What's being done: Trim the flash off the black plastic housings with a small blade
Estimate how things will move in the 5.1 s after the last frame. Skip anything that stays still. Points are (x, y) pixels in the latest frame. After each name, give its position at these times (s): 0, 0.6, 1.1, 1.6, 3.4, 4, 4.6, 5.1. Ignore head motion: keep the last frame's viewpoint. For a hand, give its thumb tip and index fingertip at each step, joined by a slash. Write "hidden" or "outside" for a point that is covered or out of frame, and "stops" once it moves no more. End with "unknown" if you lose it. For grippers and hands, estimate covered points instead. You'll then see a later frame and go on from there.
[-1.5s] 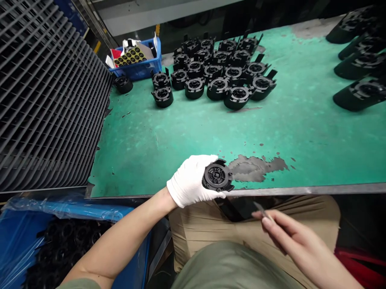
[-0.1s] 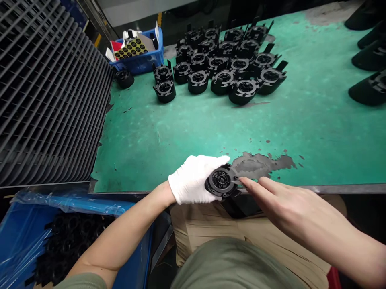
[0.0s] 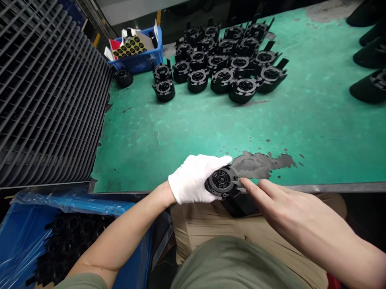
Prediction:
black round plastic housing: (222, 181) (222, 181) (216, 169) (215, 172) (221, 176) stops
small metal trimming blade: (253, 187) (252, 189) (267, 179) (245, 183) (254, 173) (254, 170) (250, 170) (247, 170)
left hand: (222, 193)/(230, 160) (224, 194)/(229, 166) (227, 193)/(209, 150) (231, 199)/(210, 156) (229, 201)/(229, 159) (229, 200)/(229, 160) (226, 201)/(227, 160) (229, 202)/(226, 160)
right hand: (276, 197)/(245, 182) (282, 199)/(245, 181) (262, 186)/(253, 177) (255, 191)/(238, 173) (262, 172)/(241, 167) (258, 165)/(236, 169) unknown

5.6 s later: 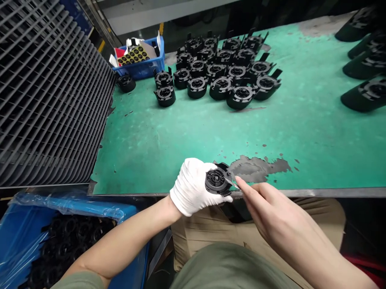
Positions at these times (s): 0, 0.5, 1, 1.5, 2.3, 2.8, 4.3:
small metal trimming blade: (242, 189) (239, 184) (259, 182) (251, 187) (248, 185) (245, 188) (248, 188)
left hand: (238, 206)/(215, 171) (233, 199)/(217, 162) (226, 193)/(214, 155) (224, 194)/(220, 158) (233, 208)/(219, 158) (232, 204)/(218, 158) (231, 203)/(217, 158)
right hand: (254, 198)/(238, 179) (263, 193)/(238, 175) (265, 189)/(248, 172) (256, 192)/(240, 177) (276, 198)/(243, 175) (253, 194)/(242, 177) (279, 199)/(243, 177)

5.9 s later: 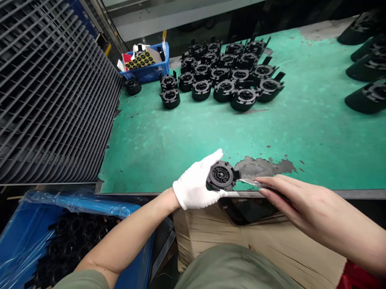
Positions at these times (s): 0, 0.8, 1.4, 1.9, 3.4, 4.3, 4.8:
black round plastic housing: (222, 176) (214, 171) (224, 174) (269, 150) (235, 183) (221, 186) (220, 186)
small metal trimming blade: (261, 185) (260, 182) (259, 180) (303, 168) (279, 230) (256, 217) (259, 207)
left hand: (226, 195)/(221, 152) (228, 190)/(212, 153) (220, 184)/(222, 156) (211, 172)/(211, 154) (233, 204)/(232, 175) (227, 205)/(225, 158) (224, 208)/(224, 154)

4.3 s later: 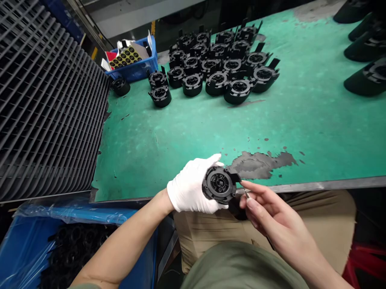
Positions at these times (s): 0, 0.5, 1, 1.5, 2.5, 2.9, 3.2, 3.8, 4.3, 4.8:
black round plastic housing: (220, 185) (218, 185) (219, 180) (221, 183) (223, 181) (219, 178) (218, 177) (219, 174) stops
small metal trimming blade: (258, 215) (260, 205) (264, 206) (256, 208) (258, 201) (255, 203) (258, 204) (264, 206) (262, 210) (260, 209)
left hand: (226, 205)/(222, 155) (224, 207)/(220, 152) (211, 192)/(219, 152) (229, 207)/(220, 151) (234, 212)/(217, 152) (230, 209)/(214, 151) (228, 203)/(209, 149) (210, 173)/(203, 149) (199, 161)/(203, 152) (204, 163)/(205, 154)
right hand: (247, 197)/(237, 185) (247, 187)/(238, 176) (252, 191)/(241, 184) (237, 193)/(237, 186) (244, 186)/(240, 182) (245, 188)/(238, 183) (248, 186)/(241, 181) (258, 187)/(245, 183) (254, 188)/(242, 184) (252, 188)/(242, 185)

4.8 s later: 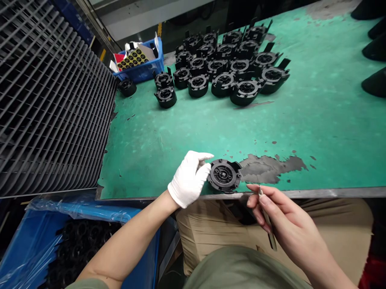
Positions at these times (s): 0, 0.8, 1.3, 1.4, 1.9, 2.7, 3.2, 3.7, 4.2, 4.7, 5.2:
black round plastic housing: (224, 176) (224, 176) (222, 182) (218, 181) (212, 176) (210, 178) stops
small metal trimming blade: (267, 215) (266, 211) (258, 212) (251, 211) (255, 193) (240, 197) (239, 194) (236, 191) (237, 193) (236, 191) (250, 183)
left hand: (208, 165)/(210, 155) (237, 202)/(217, 154) (231, 201)/(225, 157) (224, 196)/(221, 154) (225, 201)/(216, 158) (222, 204)/(213, 162) (222, 203)/(213, 162) (222, 203)/(214, 160) (220, 203)/(213, 161) stops
right hand: (259, 192)/(248, 189) (255, 188)/(244, 180) (248, 194)/(238, 184) (245, 200)/(235, 189) (249, 193)/(238, 189) (251, 200)/(237, 199) (246, 198)/(236, 199) (236, 191)/(237, 199) (246, 198)/(244, 204) (230, 189)/(241, 200) (242, 176)/(243, 193)

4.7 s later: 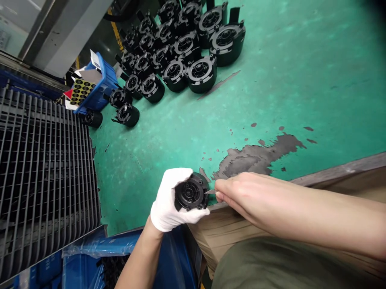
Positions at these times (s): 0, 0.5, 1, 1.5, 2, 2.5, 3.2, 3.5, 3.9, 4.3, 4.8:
black round plastic housing: (191, 193) (191, 193) (190, 188) (191, 190) (195, 189) (198, 185) (202, 192) (198, 185) (200, 184) stops
small metal trimming blade: (227, 194) (234, 187) (232, 199) (229, 202) (233, 206) (233, 202) (232, 181) (238, 175) (233, 169) (219, 185) (218, 181)
left hand: (212, 214)/(187, 173) (211, 215)/(186, 173) (209, 210)/(179, 168) (211, 217)/(187, 171) (210, 230)/(186, 162) (215, 212)/(191, 166) (215, 214)/(190, 176) (205, 196)/(192, 170) (207, 194)/(198, 175) (208, 193)/(201, 182) (220, 206)/(201, 191)
right hand: (221, 194)/(233, 205) (220, 183)/(231, 199) (198, 197)/(204, 188) (202, 192)/(204, 188) (204, 196)/(211, 189) (213, 201)/(215, 201) (206, 188)/(222, 188) (224, 174)/(209, 158) (228, 171)/(216, 159) (225, 186)/(206, 177) (247, 182)/(208, 176)

